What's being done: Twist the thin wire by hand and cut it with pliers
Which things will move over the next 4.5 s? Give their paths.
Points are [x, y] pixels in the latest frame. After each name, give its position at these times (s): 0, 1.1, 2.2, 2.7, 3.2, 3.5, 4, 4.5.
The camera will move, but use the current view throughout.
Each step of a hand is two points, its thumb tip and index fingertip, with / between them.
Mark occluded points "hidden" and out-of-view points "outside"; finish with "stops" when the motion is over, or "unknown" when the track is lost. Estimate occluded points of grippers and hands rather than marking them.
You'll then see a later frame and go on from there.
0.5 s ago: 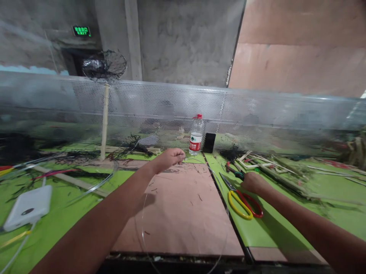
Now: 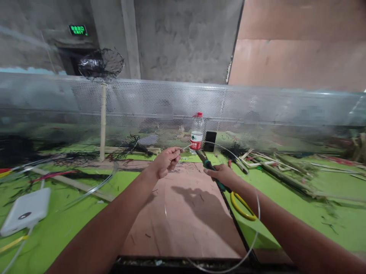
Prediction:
green-handled pliers: [208, 165] [203, 169] [203, 171] [204, 171] [207, 168] [206, 170] [201, 173] [202, 171]
thin silver wire loop: [257, 199] [244, 187] [227, 187] [177, 142] [137, 118] [138, 123] [133, 118] [134, 109]
left hand: [182, 152]/[183, 152] [187, 169]/[186, 168] [191, 172]/[192, 175] [189, 169]/[193, 170] [187, 174]/[186, 174] [193, 167]/[193, 163] [185, 165]/[184, 163] [184, 162]/[184, 160]
right hand: [205, 170]/[213, 178] [203, 179]/[203, 178] [203, 181]/[205, 179] [204, 181]/[205, 180] [202, 178]/[208, 180] [201, 179]/[208, 182] [197, 183]/[206, 186] [199, 180]/[204, 186]

